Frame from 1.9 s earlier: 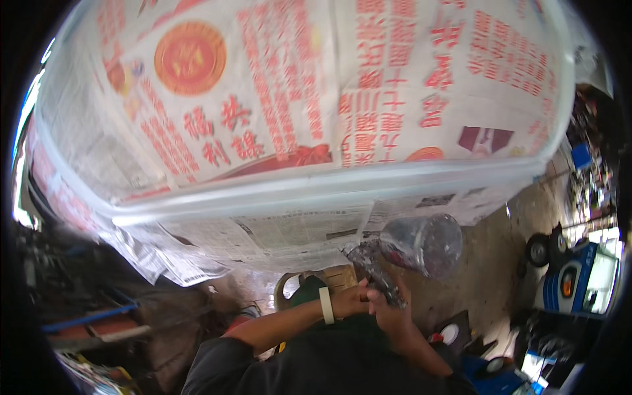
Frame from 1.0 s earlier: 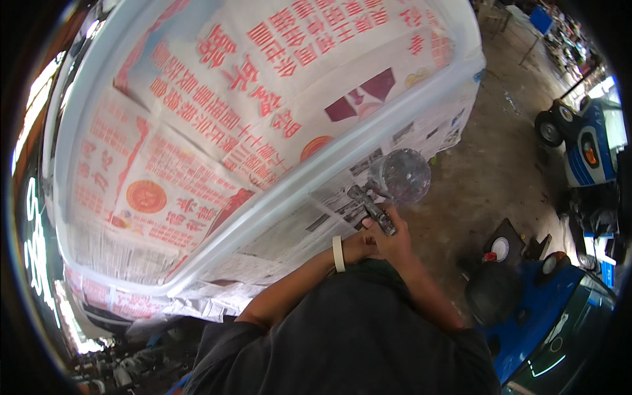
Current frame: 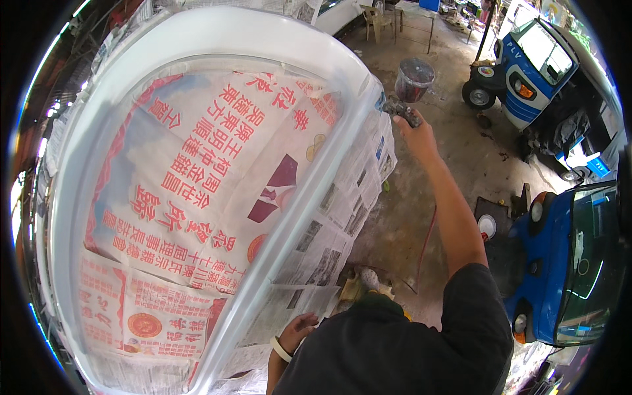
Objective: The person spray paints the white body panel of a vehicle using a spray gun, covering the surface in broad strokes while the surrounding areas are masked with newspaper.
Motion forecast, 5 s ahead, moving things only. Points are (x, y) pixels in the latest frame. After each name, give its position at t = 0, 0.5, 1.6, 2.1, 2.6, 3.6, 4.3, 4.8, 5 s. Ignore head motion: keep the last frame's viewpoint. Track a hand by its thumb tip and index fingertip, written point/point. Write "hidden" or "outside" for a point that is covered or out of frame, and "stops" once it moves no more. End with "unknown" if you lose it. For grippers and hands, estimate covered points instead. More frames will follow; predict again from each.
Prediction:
metal spray gun with paint cup: (406, 99) (408, 67) (408, 79) (397, 70) (387, 63) (392, 45) (415, 69) stops
red air hose: (425, 245) (443, 231) (444, 238) (443, 239) (441, 236) (439, 226) (422, 224) stops
right hand: (396, 118)/(403, 116) (398, 82)/(407, 79) (399, 104)/(419, 89) (391, 97)/(407, 86) (382, 96)/(404, 79) (383, 71)/(397, 72) (398, 83)/(402, 90) stops

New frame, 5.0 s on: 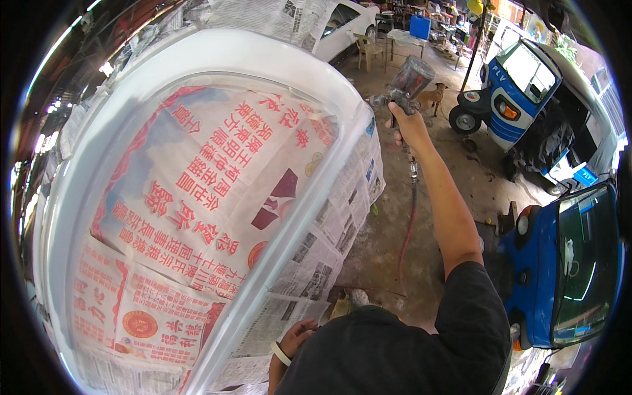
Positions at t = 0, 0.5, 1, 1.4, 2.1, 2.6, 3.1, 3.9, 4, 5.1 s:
metal spray gun with paint cup: (403, 93) (400, 90) (375, 75) (217, 6) (49, 86) hidden (76, 45) (165, 14) (165, 17) (253, 273)
red air hose: (410, 232) (414, 230) (424, 228) (406, 266) (324, 183) (242, 205) (345, 172) (343, 218) (340, 230) hidden
left hand: (311, 331)/(313, 320) (310, 332)/(313, 320) (314, 326)/(318, 317) (327, 318)/(331, 315) (317, 342)/(320, 331) (319, 342)/(322, 330) (322, 338)/(326, 326) (321, 334)/(325, 324) (319, 333)/(322, 323) (257, 322)/(213, 300)
right hand: (390, 104)/(392, 111) (387, 104)/(389, 112) (369, 96)/(370, 106) (221, 21)/(255, 53) (43, 109)/(77, 90) unknown

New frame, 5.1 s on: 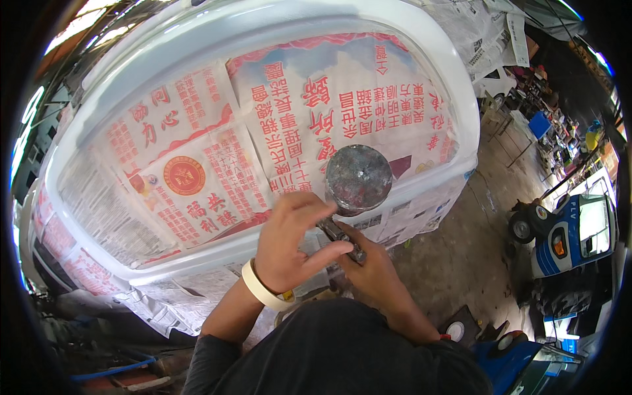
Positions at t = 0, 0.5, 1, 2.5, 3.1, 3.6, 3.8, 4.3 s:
metal spray gun with paint cup: (348, 207) (322, 225) (324, 204) (390, 153) (415, 140) (438, 24) (444, 19) outside
red air hose: hidden hidden hidden (398, 296) (408, 296) (418, 239) (416, 233) (392, 239)
left hand: (345, 245)/(337, 199) (343, 195)/(307, 134) (356, 267)/(365, 251) (392, 249)/(404, 249) (411, 243)/(418, 243) (437, 129)/(446, 134) (439, 118)/(450, 123) (401, 113)/(413, 117)
right hand: (332, 254)/(338, 227) (316, 267)/(316, 242) (336, 264)/(338, 260) (370, 202)/(380, 188) (396, 185)/(402, 181) (424, 39)/(420, 71) (424, 31)/(424, 63) (354, 24)/(371, 53)

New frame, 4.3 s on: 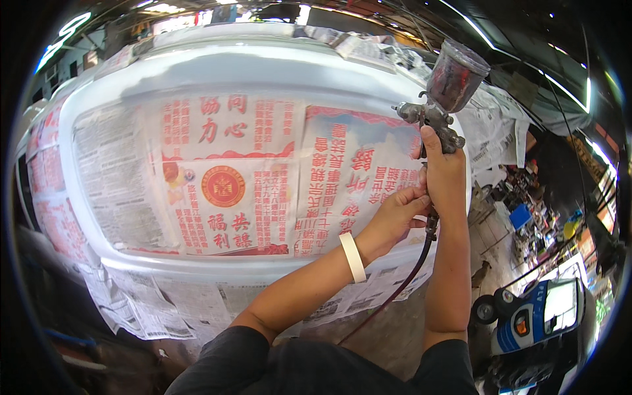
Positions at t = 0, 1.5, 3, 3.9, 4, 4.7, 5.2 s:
metal spray gun with paint cup: (439, 109) (116, 58) (340, 11) (462, 79) (464, 82) (429, 39) (378, 3)
red air hose: (405, 284) (295, 208) (477, 239) (475, 280) (475, 278) (486, 258) (480, 219)
left hand: (426, 195)/(432, 200) (292, 328)/(300, 326) (349, 356)/(362, 358) (360, 349)/(366, 350) (361, 348)/(367, 349) (368, 346)/(375, 343) (366, 337)/(374, 337)
right hand: (424, 126)/(422, 147) (103, 91)/(132, 83) (331, 10)/(357, 44) (465, 84)/(462, 107) (465, 87)/(464, 106) (436, 41)/(436, 66) (377, 5)/(391, 32)

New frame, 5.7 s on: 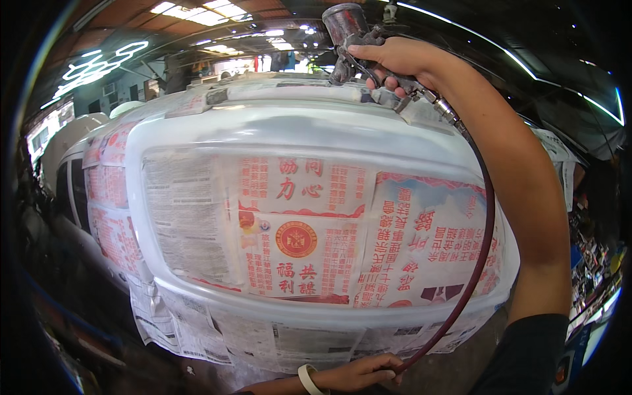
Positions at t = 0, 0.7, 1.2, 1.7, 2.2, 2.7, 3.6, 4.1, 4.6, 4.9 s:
metal spray gun with paint cup: (354, 51) (285, 42) (340, 47) (327, 46) (234, 50) (384, 64) (389, 85) (450, 260) (402, 354) (376, 352)
red air hose: (486, 247) (453, 224) (485, 227) (492, 223) (434, 232) (519, 265) (489, 283) (452, 371) hidden hidden
left hand: (393, 375)/(401, 374) (381, 371)/(391, 368) (392, 378)/(400, 377) (394, 381)/(402, 382) (377, 377)/(386, 376) (403, 392)/(409, 391) (399, 392)/(410, 389) (406, 369)/(414, 369) (390, 334)/(395, 341) (368, 337)/(370, 344)
right hand: (348, 52)/(370, 75) (278, 41)/(298, 67) (331, 46)/(350, 67) (321, 49)/(349, 75) (222, 58)/(252, 76) (383, 71)/(399, 93) (386, 97)/(397, 113) (446, 296)/(440, 286) (386, 379)/(391, 365) (367, 378)/(375, 360)

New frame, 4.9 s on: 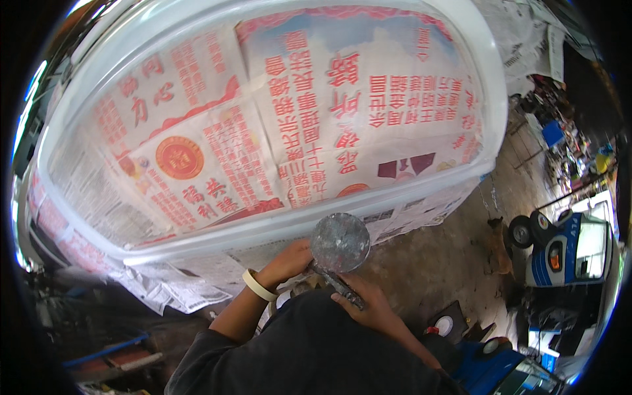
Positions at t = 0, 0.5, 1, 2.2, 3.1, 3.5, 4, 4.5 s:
metal spray gun with paint cup: (338, 262) (319, 258) (406, 239) (357, 288) (364, 236) (370, 231) (325, 252) (346, 235)
left hand: (323, 243)/(332, 248) (294, 255)/(302, 272) (350, 288)/(352, 264) (315, 271)/(302, 296) (318, 266)/(331, 239) (329, 258)/(336, 230) (297, 249)/(299, 266) (349, 287)/(355, 281)
right hand: (334, 299)/(338, 273) (323, 298)/(320, 276) (432, 275)/(384, 265) (345, 322)/(344, 297) (357, 278)/(346, 265) (356, 274)/(350, 259) (326, 299)/(323, 272) (340, 283)/(334, 275)

